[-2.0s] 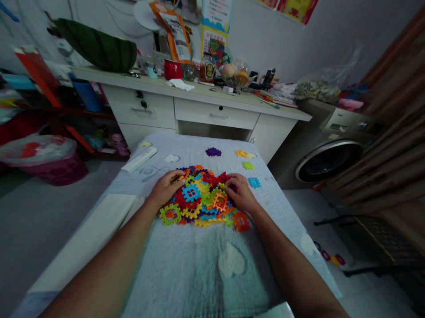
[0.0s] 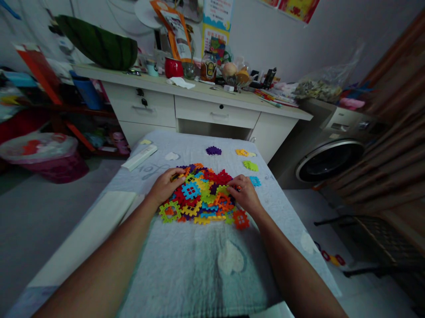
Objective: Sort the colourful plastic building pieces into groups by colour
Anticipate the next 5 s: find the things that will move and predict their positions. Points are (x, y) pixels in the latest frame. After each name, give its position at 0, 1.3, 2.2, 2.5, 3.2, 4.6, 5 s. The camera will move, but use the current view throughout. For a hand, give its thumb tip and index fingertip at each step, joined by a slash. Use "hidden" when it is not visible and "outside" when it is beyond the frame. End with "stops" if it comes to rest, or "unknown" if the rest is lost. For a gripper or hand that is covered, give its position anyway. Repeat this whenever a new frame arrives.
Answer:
lime green plastic piece: (223, 190) (248, 167) stops
purple plastic piece: (238, 191) (238, 191) (240, 190) (252, 176) (218, 155) (211, 153) (211, 153)
red plastic frame piece: hidden hidden hidden (224, 178) (224, 178) (239, 165) (260, 180)
right hand: (227, 188)/(226, 188) (249, 172)/(248, 166) (244, 187)/(244, 184) (259, 175)/(260, 178) (220, 156)/(222, 155) (240, 165)/(238, 163) (262, 179)/(258, 177)

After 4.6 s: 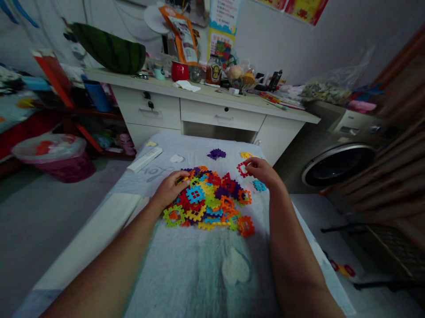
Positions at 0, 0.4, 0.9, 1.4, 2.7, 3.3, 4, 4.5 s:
red plastic frame piece: (244, 169) (266, 185) (267, 205) hidden (269, 207) stops
orange plastic frame piece: (244, 197) (244, 197) (244, 197) (244, 197) (281, 228) (278, 231) (284, 234) (284, 234)
orange plastic window piece: (246, 226) (246, 226) (246, 226) (246, 226) (246, 226) (246, 226) (251, 220) (284, 227)
right hand: (245, 169)/(243, 167) (268, 184)/(264, 181) (272, 204)/(271, 204) (260, 198)/(257, 188) (281, 218)/(277, 222) (276, 220)/(274, 218) (255, 224)/(248, 218) (287, 218)/(285, 216)

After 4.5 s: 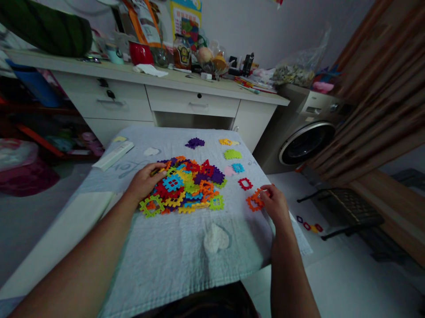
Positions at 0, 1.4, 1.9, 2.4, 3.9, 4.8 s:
orange plastic square piece: (207, 187) (206, 188) (245, 193) (249, 203) (245, 204) hidden
orange plastic square piece: (211, 195) (211, 195) (211, 195) (211, 195) (238, 191) (250, 202)
right hand: (260, 191)/(259, 190) (207, 195)/(208, 188) (240, 200)/(245, 187) (244, 206)/(251, 194) (242, 194)/(240, 186) (256, 201)/(260, 193)

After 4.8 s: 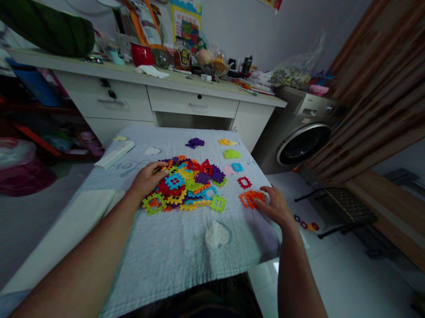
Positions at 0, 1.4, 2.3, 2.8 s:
lime green window piece: (218, 203) (230, 167) (233, 153) (232, 153)
right hand: (255, 199)/(259, 191) (233, 166)/(233, 168) (240, 154)/(241, 152) (246, 180)/(246, 177)

